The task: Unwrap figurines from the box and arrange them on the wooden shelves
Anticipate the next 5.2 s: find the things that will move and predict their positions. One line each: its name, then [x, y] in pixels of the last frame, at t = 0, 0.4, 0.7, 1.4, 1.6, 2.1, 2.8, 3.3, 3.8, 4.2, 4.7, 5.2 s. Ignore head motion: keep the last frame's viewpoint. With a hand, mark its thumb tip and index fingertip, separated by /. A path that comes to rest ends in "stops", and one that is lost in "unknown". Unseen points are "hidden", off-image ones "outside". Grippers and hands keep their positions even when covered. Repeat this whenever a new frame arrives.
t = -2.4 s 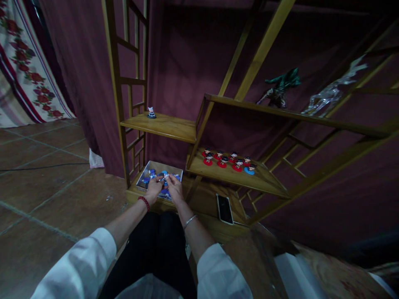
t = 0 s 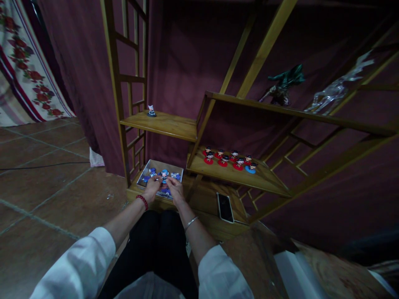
white cat figurine on light blue base: [165, 177] [164, 176] [165, 177] [164, 177] [163, 175] [162, 170] [162, 157] [161, 149] [161, 141] [164, 133] [167, 127] [168, 122]
left hand: [162, 179]/[162, 177] [164, 178]/[162, 178] [165, 177]/[162, 178] [163, 177]/[162, 176] [164, 176]/[162, 176] [160, 172]/[160, 170] [158, 160]/[156, 157] [155, 152]/[153, 150] [155, 145]/[153, 143] [158, 136]/[155, 133] [161, 130]/[161, 129] [161, 129]/[164, 123]
right hand: [167, 179]/[166, 177] [165, 180]/[165, 178] [164, 181]/[166, 177] [163, 181]/[165, 177] [163, 181]/[164, 177] [161, 176]/[163, 171] [160, 163]/[163, 158] [157, 155]/[161, 149] [157, 148]/[161, 140] [161, 140]/[163, 132] [165, 134]/[167, 127] [165, 126]/[170, 125]

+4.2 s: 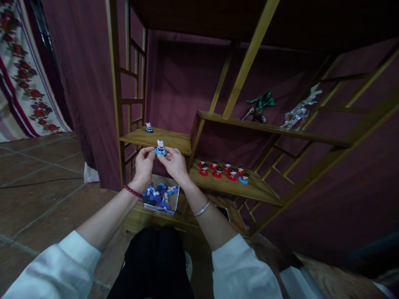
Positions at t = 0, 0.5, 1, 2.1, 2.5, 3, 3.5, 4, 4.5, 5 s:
white cat figurine on light blue base: [161, 149] [164, 143] [165, 139] [167, 135] [167, 134] [167, 131] [161, 130] [149, 129] stops
left hand: [156, 152]/[153, 149] [159, 146]/[158, 145] [159, 145]/[161, 140] [162, 140]/[165, 139] [159, 140]/[163, 139] [161, 139]/[163, 138] [157, 138]/[158, 138] [146, 137]/[146, 138] [143, 137]/[143, 138] [142, 136]/[143, 137]
right hand: [158, 155]/[160, 148] [162, 149]/[163, 143] [162, 143]/[166, 141] [164, 139]/[168, 140] [165, 137]/[168, 139] [164, 134]/[167, 135] [158, 134]/[162, 133] [146, 133]/[150, 131] [142, 134]/[147, 131] [142, 135]/[148, 131]

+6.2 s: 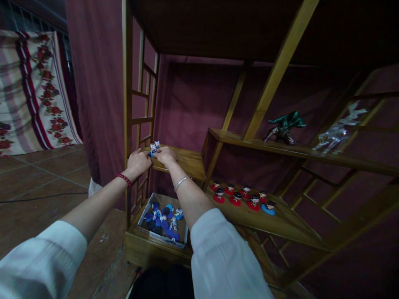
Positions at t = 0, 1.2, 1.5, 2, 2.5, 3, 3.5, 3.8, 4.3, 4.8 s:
left hand: [148, 157]/[150, 156] [149, 157]/[149, 156] [149, 157]/[150, 156] [150, 156]/[150, 156] [149, 157]/[149, 156] [147, 160]/[150, 159] [153, 168]/[157, 165] [154, 175]/[159, 170] [160, 188]/[162, 183] [165, 212]/[167, 207]
right hand: [151, 155]/[155, 152] [153, 156]/[156, 152] [154, 156]/[156, 152] [155, 155]/[156, 152] [156, 155]/[157, 152] [157, 154]/[158, 152] [158, 159]/[156, 157] [161, 165]/[156, 162] [161, 180]/[155, 177] [166, 204]/[161, 200]

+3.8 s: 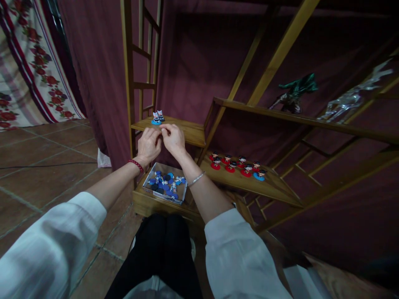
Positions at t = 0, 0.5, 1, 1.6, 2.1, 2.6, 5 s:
left hand: [158, 139]/[163, 135] [163, 152]/[165, 148] [168, 173]/[169, 170] [170, 192]/[172, 189] [169, 194]/[170, 195] [170, 193]/[171, 196] unknown
right hand: [164, 130]/[160, 127] [165, 143]/[159, 141] [169, 166]/[164, 164] [173, 185]/[169, 184] [177, 191]/[173, 190] [176, 190]/[173, 190] [175, 189]/[175, 186]

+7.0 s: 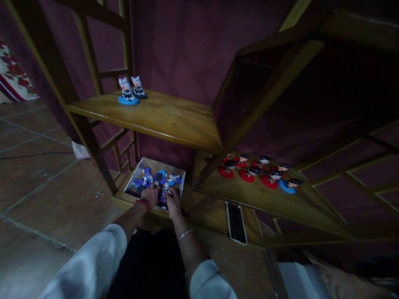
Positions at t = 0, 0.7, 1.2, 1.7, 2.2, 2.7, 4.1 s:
left hand: [156, 198]/[159, 189] [155, 194]/[155, 186] [152, 192]/[154, 186] stops

